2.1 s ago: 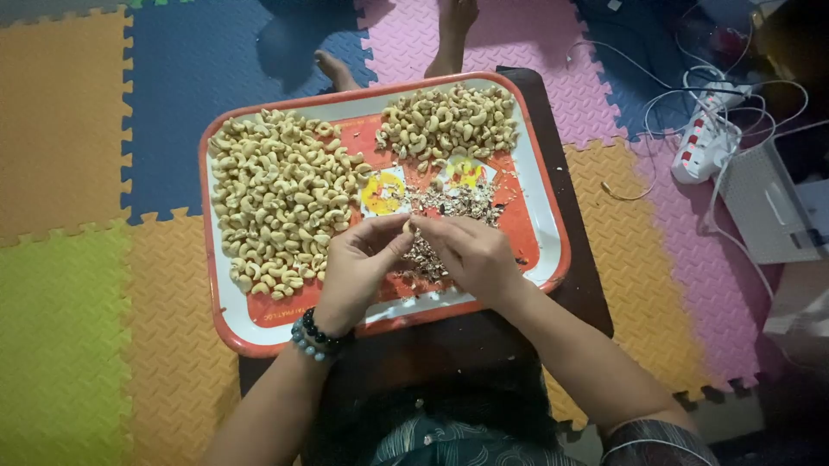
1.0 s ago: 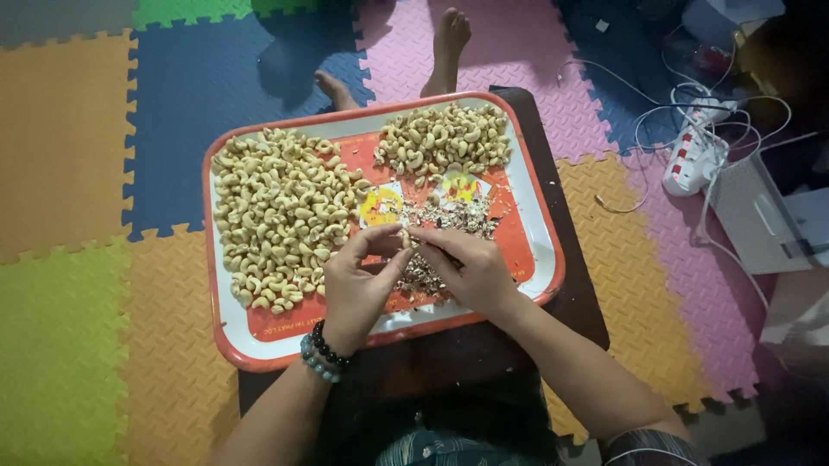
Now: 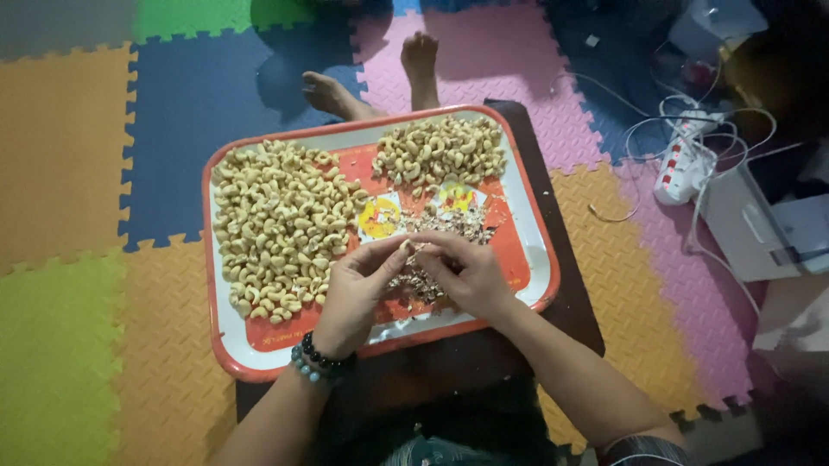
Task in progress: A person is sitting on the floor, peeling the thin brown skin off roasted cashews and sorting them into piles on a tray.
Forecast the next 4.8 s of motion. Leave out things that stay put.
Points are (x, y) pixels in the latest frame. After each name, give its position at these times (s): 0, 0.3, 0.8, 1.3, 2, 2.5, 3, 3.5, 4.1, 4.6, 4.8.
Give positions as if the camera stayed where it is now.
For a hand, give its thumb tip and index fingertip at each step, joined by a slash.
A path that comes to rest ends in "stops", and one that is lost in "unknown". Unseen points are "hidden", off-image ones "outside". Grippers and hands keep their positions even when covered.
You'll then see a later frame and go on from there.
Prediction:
right hand: (423, 258)/(414, 236) (423, 255)/(413, 237) (423, 253)/(409, 245) (425, 257)/(413, 237) (433, 247)/(425, 234) (424, 249)/(421, 242) (427, 249)/(427, 246) (427, 256)/(425, 252) (426, 251)/(416, 241) (423, 249)/(418, 232) (423, 247)/(415, 231)

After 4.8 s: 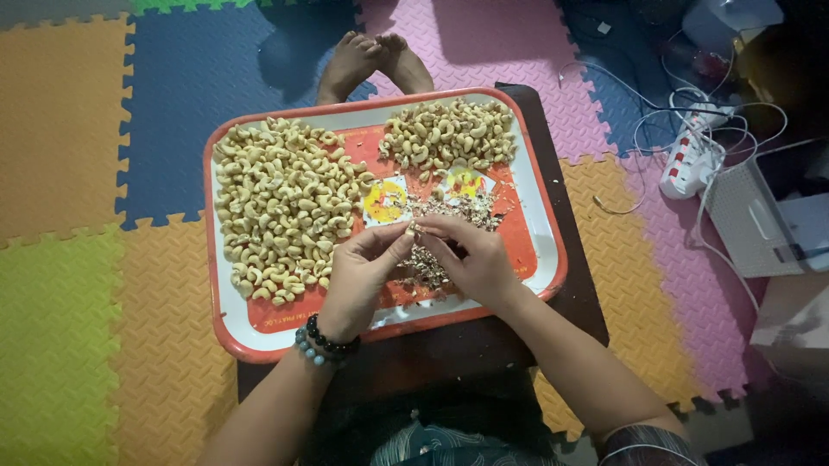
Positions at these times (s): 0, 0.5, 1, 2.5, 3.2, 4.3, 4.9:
cashew nut: hidden hidden hidden (395, 210) (401, 220) stops
left hand: (413, 236)/(413, 227) (420, 239)/(416, 230) (367, 224)/(361, 197) (383, 219)/(388, 209) (403, 226)/(398, 209) (407, 232)/(400, 220) (410, 234)/(406, 221)
right hand: (423, 234)/(416, 217) (441, 224)/(429, 205) (473, 182)/(450, 154) (423, 223)/(409, 201) (416, 232)/(406, 207) (418, 233)/(405, 214) (419, 230)/(407, 219)

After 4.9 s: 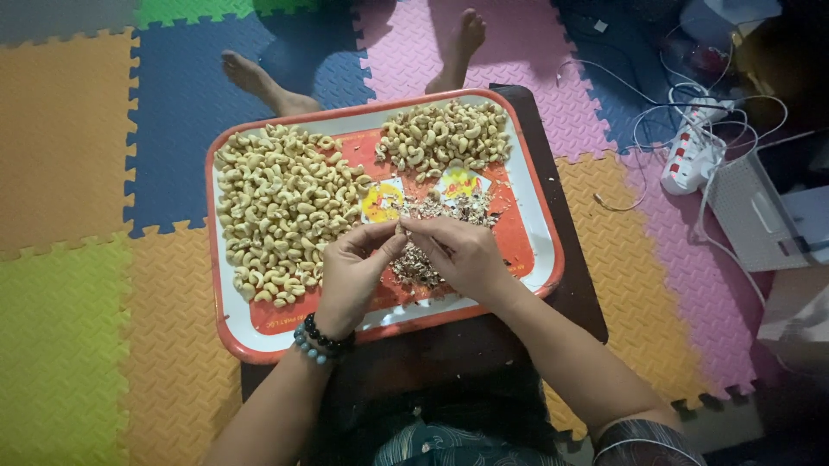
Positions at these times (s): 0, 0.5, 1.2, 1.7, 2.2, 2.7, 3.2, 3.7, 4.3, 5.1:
left hand: (407, 236)/(403, 224) (406, 235)/(401, 223) (405, 237)/(393, 225) (409, 242)/(395, 227) (402, 244)/(394, 237) (400, 243)/(391, 239) (404, 242)/(392, 238) (402, 244)/(394, 238) (408, 245)/(396, 240) (403, 241)/(396, 227)

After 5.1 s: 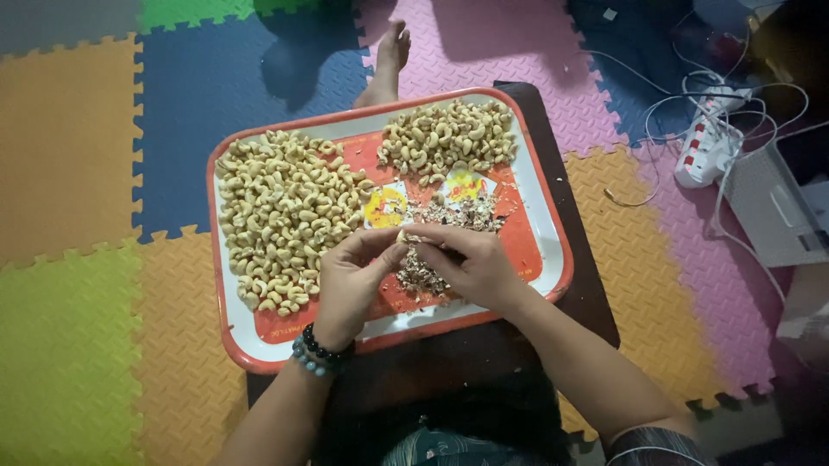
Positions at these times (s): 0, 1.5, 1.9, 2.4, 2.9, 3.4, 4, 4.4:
left hand: (407, 248)/(400, 233) (410, 246)/(403, 233) (407, 246)/(399, 233) (408, 243)/(404, 226) (400, 240)/(404, 237) (401, 240)/(403, 234) (400, 240)/(403, 233) (388, 236)/(399, 229)

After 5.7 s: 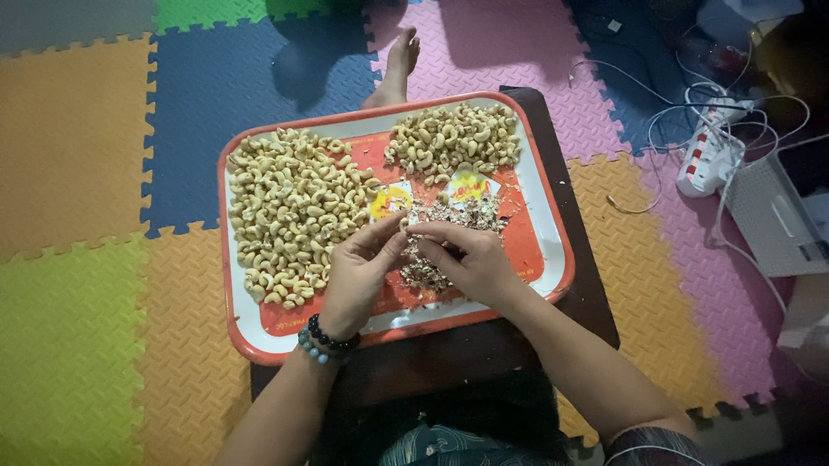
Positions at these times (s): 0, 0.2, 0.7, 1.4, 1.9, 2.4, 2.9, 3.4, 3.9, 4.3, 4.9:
cashew nut: hidden hidden hidden hidden hidden hidden (441, 198) (418, 227) (434, 224) (436, 216) (414, 208)
small dark-handled peeling knife: hidden hidden hidden hidden hidden hidden (495, 217) (451, 218) (465, 221) stops
left hand: (405, 233)/(405, 213) (402, 233)/(402, 212) (406, 236)/(404, 215) (409, 239)/(408, 221) (409, 241)/(410, 224) (393, 232)/(387, 213) (378, 236)/(379, 216) (406, 235)/(404, 202) (431, 230)/(432, 218) (431, 225)/(433, 217) (409, 211)/(410, 192)
right hand: (424, 241)/(411, 227) (427, 245)/(415, 227) (426, 248)/(413, 219) (421, 244)/(410, 224) (427, 236)/(414, 226) (451, 218)/(447, 193) (447, 210)/(439, 178) (420, 235)/(415, 189) (441, 232)/(435, 193) (432, 221)/(438, 174) (447, 214)/(434, 190)

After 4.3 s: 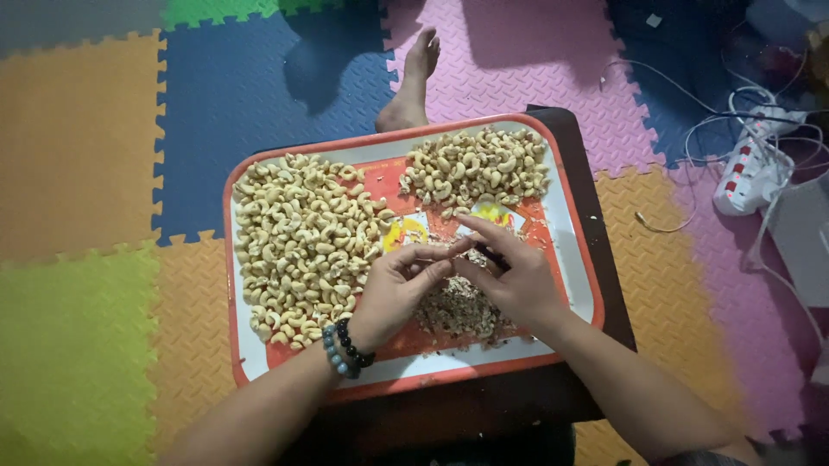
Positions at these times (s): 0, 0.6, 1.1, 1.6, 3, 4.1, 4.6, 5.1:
cashew nut: (455, 256) (431, 246) (440, 248) (450, 243) (436, 252) (425, 244) hidden hidden
small dark-handled peeling knife: (491, 256) (487, 258) (487, 268) (493, 263) (508, 278) hidden hidden hidden
left hand: (449, 264)/(451, 254) (426, 250)/(427, 227) (432, 255)/(438, 232) (438, 248)/(445, 231) (429, 257)/(435, 247) (413, 256)/(424, 229) (386, 240)/(387, 211) (416, 251)/(429, 241)
right hand: (451, 264)/(458, 214) (467, 253)/(453, 228) (460, 264)/(447, 238) (466, 261)/(455, 235) (463, 264)/(447, 255) (466, 257)/(456, 231) (501, 212)/(504, 193) (494, 219)/(493, 200)

